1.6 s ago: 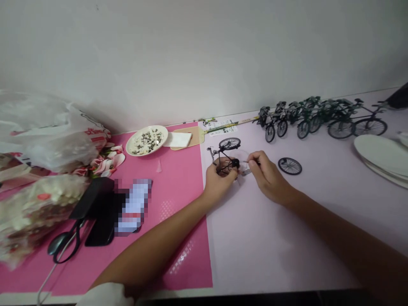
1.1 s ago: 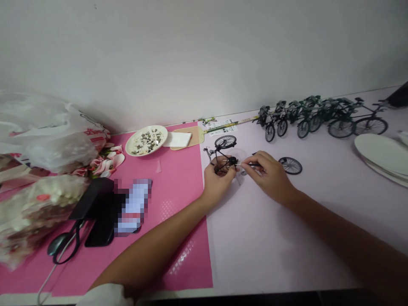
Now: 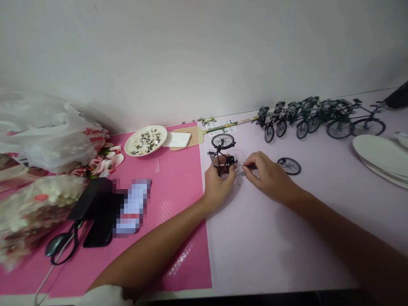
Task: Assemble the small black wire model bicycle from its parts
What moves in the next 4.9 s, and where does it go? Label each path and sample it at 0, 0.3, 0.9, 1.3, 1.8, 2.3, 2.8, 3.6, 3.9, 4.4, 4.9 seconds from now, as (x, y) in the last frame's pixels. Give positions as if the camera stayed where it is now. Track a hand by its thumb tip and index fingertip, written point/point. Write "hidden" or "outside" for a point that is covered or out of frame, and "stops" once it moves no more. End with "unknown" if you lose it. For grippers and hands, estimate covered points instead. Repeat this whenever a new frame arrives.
black model bicycle frame with one wheel: (222, 155) (224, 155) (226, 154) (225, 153) (224, 153) (229, 153) (229, 152) (229, 156) (233, 156) (242, 159) (240, 158)
left hand: (234, 166)/(230, 157) (234, 167)/(232, 159) (235, 168)/(233, 161) (234, 166)/(232, 159) (235, 166)/(234, 158) (234, 167)/(234, 157) (234, 167)/(234, 157) (240, 167)/(236, 159) (239, 168)/(238, 163) (242, 172)/(241, 168) (241, 172)/(235, 163)
right hand: (244, 169)/(246, 168) (243, 165)/(253, 173) (245, 164)/(256, 174) (244, 168)/(247, 168) (244, 167)/(246, 169) (244, 167)/(244, 179) (242, 163)/(244, 178) (242, 165)/(244, 167) (241, 167)/(243, 168) (241, 167)/(241, 168) (240, 169)/(240, 168)

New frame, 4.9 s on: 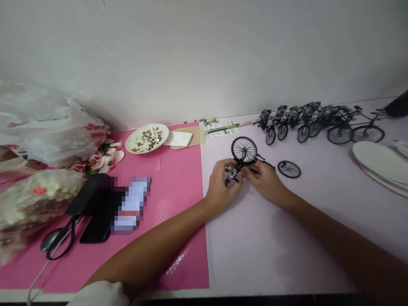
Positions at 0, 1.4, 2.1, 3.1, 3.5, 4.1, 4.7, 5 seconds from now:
black model bicycle frame with one wheel: (240, 159) (219, 155) (218, 154) (227, 155) (229, 155) (219, 155) (213, 154) (212, 154)
left hand: (241, 174)/(236, 164) (235, 160)/(228, 160) (232, 159)/(226, 159) (237, 169)/(233, 160) (247, 171)/(236, 161) (236, 163)/(227, 159) (229, 159)/(220, 158) (229, 160)/(219, 159)
right hand: (240, 170)/(240, 169) (256, 145)/(268, 146) (242, 163)/(244, 161) (240, 167)/(259, 175) (242, 165)/(264, 172) (255, 153)/(268, 159) (257, 159)/(271, 156) (266, 158)/(275, 154)

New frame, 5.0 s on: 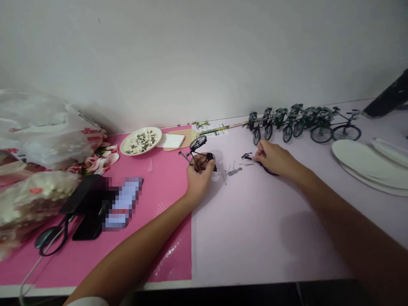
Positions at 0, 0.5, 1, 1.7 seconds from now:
black model bicycle frame with one wheel: (200, 155) (199, 158) (206, 167) (201, 167)
left hand: (215, 160)/(207, 159) (215, 165)/(208, 161) (220, 174)/(214, 171) (216, 174)/(210, 170)
right hand: (254, 158)/(261, 154) (261, 151)/(265, 149) (258, 163)/(266, 156) (253, 162)/(258, 159)

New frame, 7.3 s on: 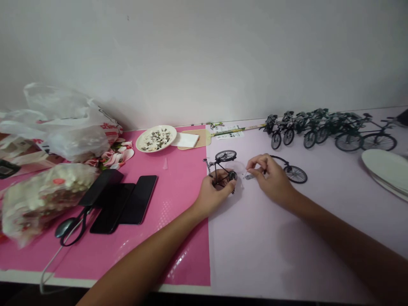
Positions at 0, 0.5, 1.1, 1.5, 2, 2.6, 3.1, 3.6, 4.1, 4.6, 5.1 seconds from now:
black model bicycle frame with one wheel: (222, 169) (226, 173) (227, 173) (229, 175) (214, 170) (216, 171) (218, 171) (219, 171) (219, 171) (222, 171) (225, 173)
left hand: (238, 182)/(232, 175) (242, 186)/(236, 184) (240, 187)/(237, 181) (241, 189)/(239, 183) (229, 175)/(224, 174) (232, 176)/(226, 173) (234, 179)/(229, 174) (234, 178)/(229, 175) (234, 179)/(229, 175) (237, 183)/(232, 179) (239, 186)/(235, 181)
right hand: (251, 168)/(262, 170) (241, 177)/(257, 179) (239, 177)/(257, 173) (239, 177)/(259, 172) (240, 208)/(249, 201) (246, 235)/(244, 238) (242, 204)/(243, 206) (252, 191)/(251, 192) (252, 191)/(252, 194) (245, 184)/(247, 185) (238, 182)/(239, 183)

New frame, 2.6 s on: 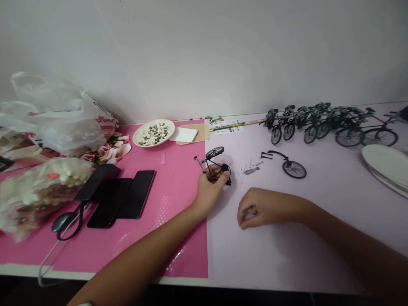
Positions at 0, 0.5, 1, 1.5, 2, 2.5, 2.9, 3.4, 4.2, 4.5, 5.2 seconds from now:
black model bicycle frame with one wheel: (214, 166) (216, 166) (217, 166) (217, 166) (221, 167) (224, 169) (224, 168) (224, 168) (219, 166) (221, 166) (223, 167)
left hand: (230, 171)/(225, 169) (232, 174)/(228, 170) (232, 174)/(227, 170) (233, 174)/(228, 171) (235, 179)/(230, 174) (237, 181)/(234, 176) (239, 182)/(234, 176) (238, 182)/(233, 176) (234, 179)/(227, 171) (235, 179)/(228, 171) (235, 181)/(231, 171)
right hand: (244, 229)/(242, 233) (240, 199)/(241, 201) (250, 187)/(250, 188) (251, 186)/(251, 189) (244, 179)/(245, 181) (237, 178)/(237, 178) (236, 175)/(238, 175) (236, 175)/(239, 174) (241, 170)/(239, 171) (238, 174)/(235, 175) (238, 176)/(234, 178)

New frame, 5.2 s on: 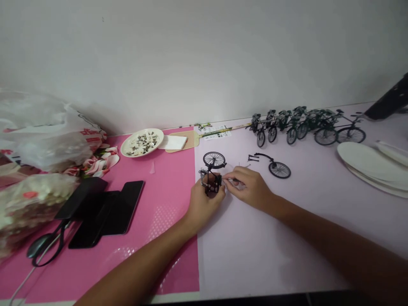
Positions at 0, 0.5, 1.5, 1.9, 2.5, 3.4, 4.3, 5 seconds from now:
right hand: (227, 181)/(223, 183) (230, 178)/(226, 173) (230, 180)/(226, 172) (232, 180)/(225, 174) (229, 178)/(225, 173) (228, 179)/(233, 182) (228, 177)/(238, 184) (227, 180)/(234, 182)

